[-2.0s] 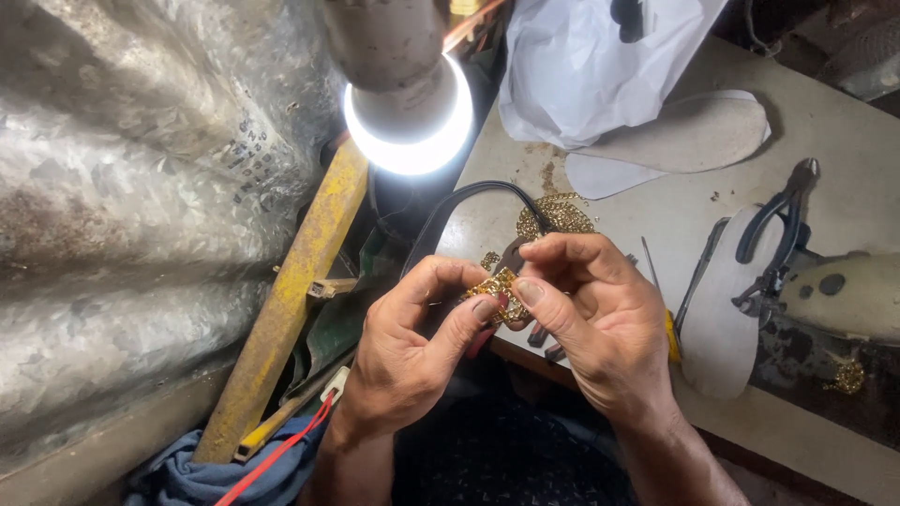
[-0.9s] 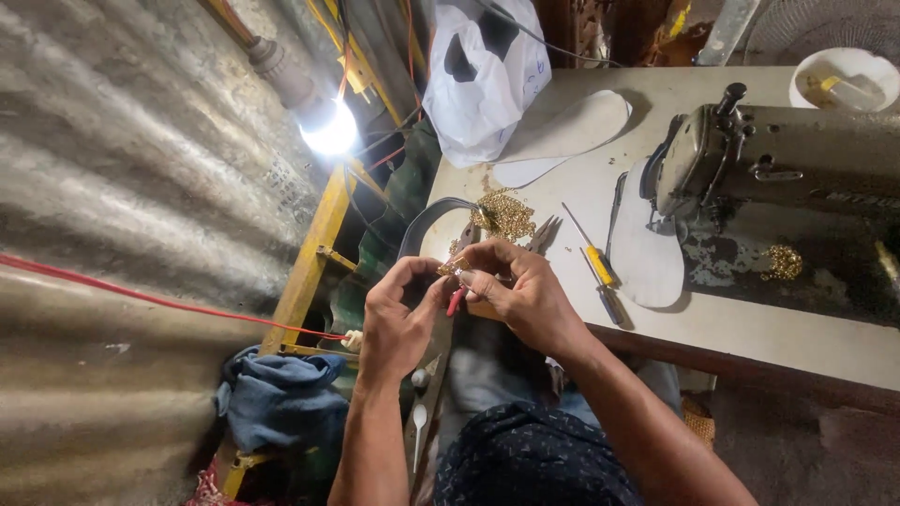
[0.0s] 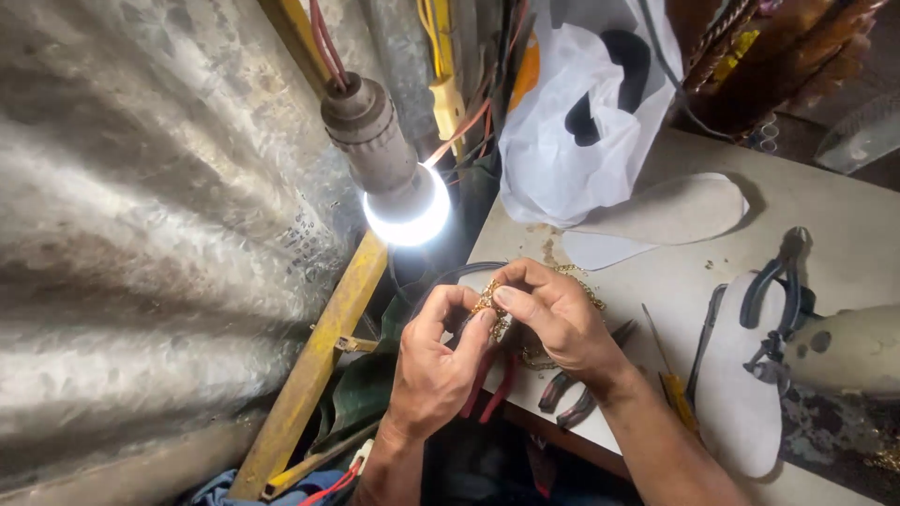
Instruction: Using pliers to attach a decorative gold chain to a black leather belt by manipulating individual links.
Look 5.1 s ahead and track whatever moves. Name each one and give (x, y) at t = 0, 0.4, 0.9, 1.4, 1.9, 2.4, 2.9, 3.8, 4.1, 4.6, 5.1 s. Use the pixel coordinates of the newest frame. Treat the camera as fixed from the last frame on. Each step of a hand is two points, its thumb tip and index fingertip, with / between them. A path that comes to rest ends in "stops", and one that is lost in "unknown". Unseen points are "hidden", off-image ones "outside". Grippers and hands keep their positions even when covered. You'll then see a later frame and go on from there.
black leather belt: (464, 270) (479, 255) (481, 254) (484, 251) (486, 250) (484, 249) (483, 253) stops
left hand: (488, 312)/(482, 317) (486, 304)/(486, 302) (496, 302)/(490, 298) (496, 303)/(493, 298) (492, 302)/(491, 302) (501, 303)/(494, 299) (482, 301)/(483, 302) (494, 307)/(483, 307) (489, 307)/(482, 303) stops

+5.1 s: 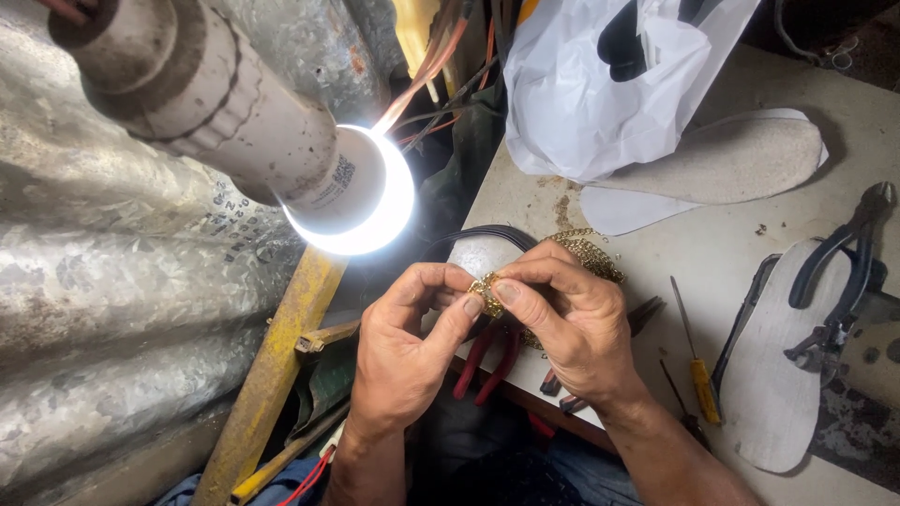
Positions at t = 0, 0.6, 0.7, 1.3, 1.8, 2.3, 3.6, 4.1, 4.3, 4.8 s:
right hand: (502, 289)/(496, 287) (504, 294)/(505, 306) (506, 294)/(506, 307) (502, 297)/(503, 308) (505, 294)/(492, 292) (507, 296)/(502, 295) (510, 296)/(498, 299) (499, 297)/(501, 292) (504, 301)/(502, 297) (504, 291)/(494, 291)

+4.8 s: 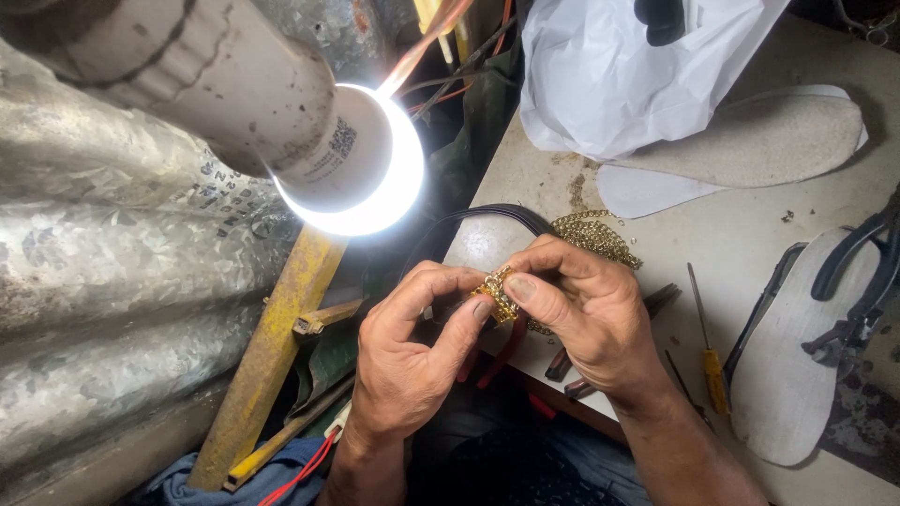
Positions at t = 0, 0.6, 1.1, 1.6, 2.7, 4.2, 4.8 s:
left hand: (486, 301)/(483, 285) (486, 308)/(483, 302) (482, 306)/(485, 303) (484, 306)/(481, 309) (479, 307)/(472, 306) (491, 310)/(482, 289) (489, 304)/(479, 299)
right hand: (514, 284)/(503, 283) (513, 282)/(504, 289) (514, 292)/(502, 294) (508, 302)/(506, 299) (501, 304)/(501, 297) (515, 280)/(506, 287) (510, 293)/(506, 296)

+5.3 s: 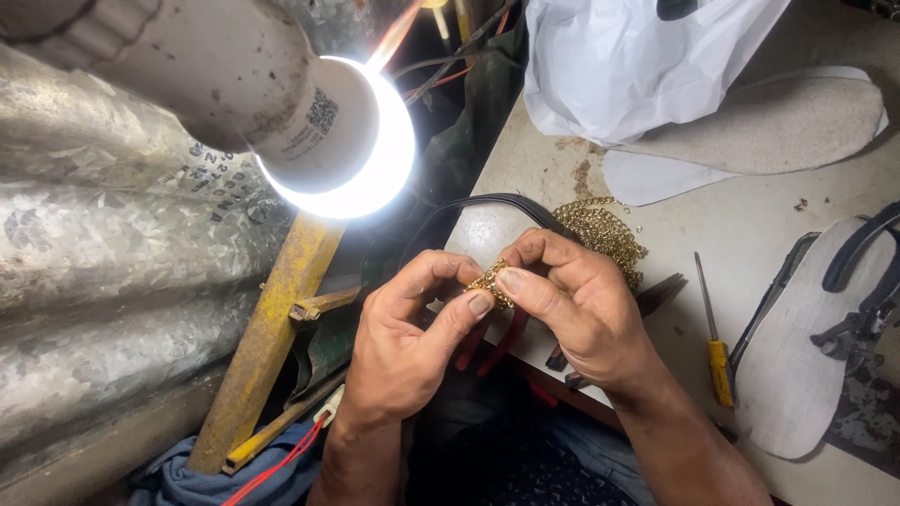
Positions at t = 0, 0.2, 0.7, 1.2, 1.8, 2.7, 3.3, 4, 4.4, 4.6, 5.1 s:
left hand: (486, 293)/(476, 290) (473, 289)/(472, 281) (472, 295)/(468, 288) (474, 291)/(474, 283) (483, 297)/(468, 247) (477, 295)/(474, 271) (477, 295)/(475, 276) (482, 296)/(477, 276) (485, 301)/(482, 281) (484, 305)/(487, 281) (484, 306)/(480, 279)
right hand: (507, 275)/(503, 280) (501, 274)/(496, 278) (494, 274)/(493, 272) (502, 267)/(496, 268) (511, 260)/(519, 268) (514, 271)/(522, 276) (517, 267)/(523, 265) (517, 277)/(529, 241) (507, 287)/(533, 245) (506, 285)/(538, 248) (506, 286)/(530, 263)

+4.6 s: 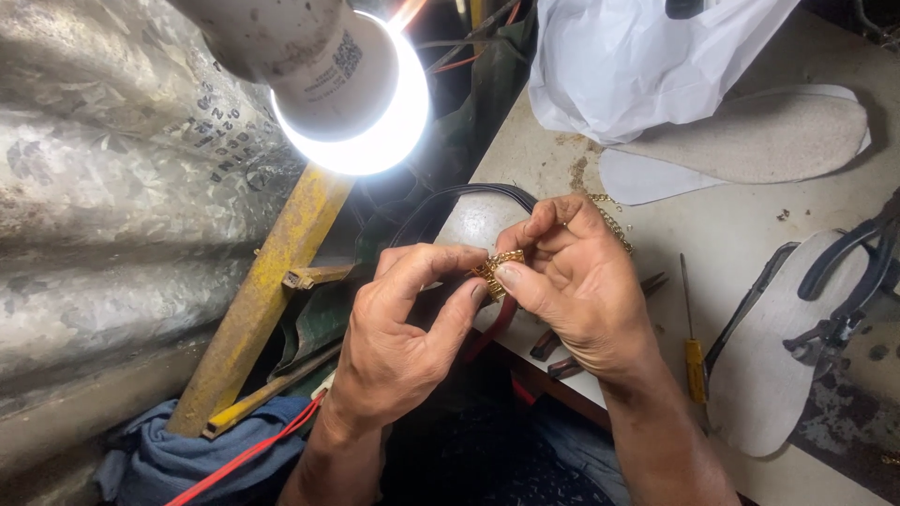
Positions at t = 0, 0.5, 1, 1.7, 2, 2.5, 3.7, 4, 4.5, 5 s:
left hand: (481, 288)/(485, 265) (480, 289)/(479, 262) (474, 289)/(466, 252) (493, 284)/(480, 261) (487, 282)/(477, 274) (480, 281)/(469, 278) (480, 278)/(478, 274) (474, 278)/(478, 275) (471, 285)/(476, 281) (467, 284)/(469, 289)
right hand: (503, 271)/(536, 237) (503, 272)/(528, 250) (497, 273)/(526, 243) (509, 264)/(549, 224) (505, 269)/(532, 226) (502, 264)/(505, 278) (507, 256)/(506, 251) (509, 256)/(506, 251) (503, 260)/(496, 259) (502, 266)/(495, 259)

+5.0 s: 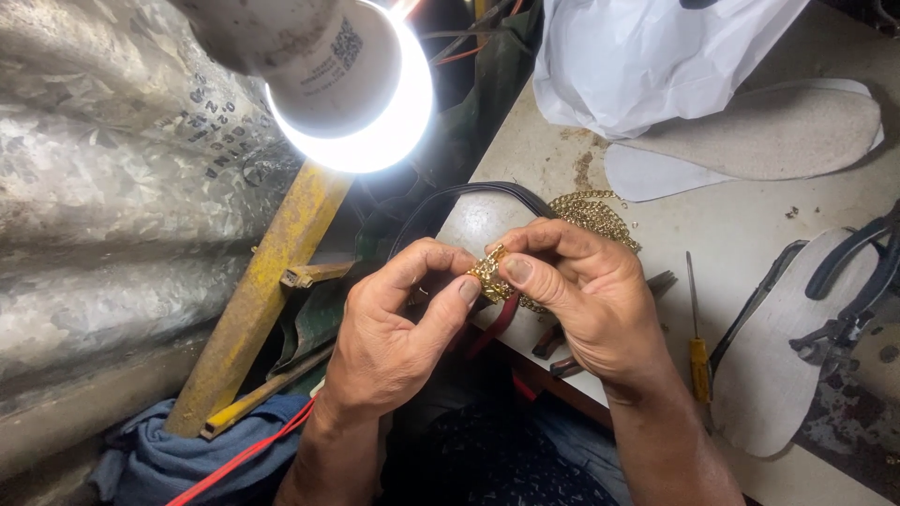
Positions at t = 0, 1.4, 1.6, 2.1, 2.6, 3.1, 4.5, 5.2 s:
short gold chain piece: (491, 274) (486, 279) (486, 279) (484, 275) (463, 256) (465, 262) (476, 273) (487, 278)
left hand: (471, 281)/(474, 286) (476, 293)/(466, 244) (475, 292)/(468, 243) (478, 297)/(470, 231) (458, 282)/(436, 207) (463, 284)/(445, 212) (482, 294)/(458, 211) (477, 289)/(474, 276)
right hand: (507, 262)/(500, 255) (498, 263)/(494, 260) (499, 264)/(494, 260) (504, 261)/(497, 249) (511, 251)/(491, 242) (501, 258)/(501, 266) (503, 263)/(471, 256) (511, 265)/(494, 277)

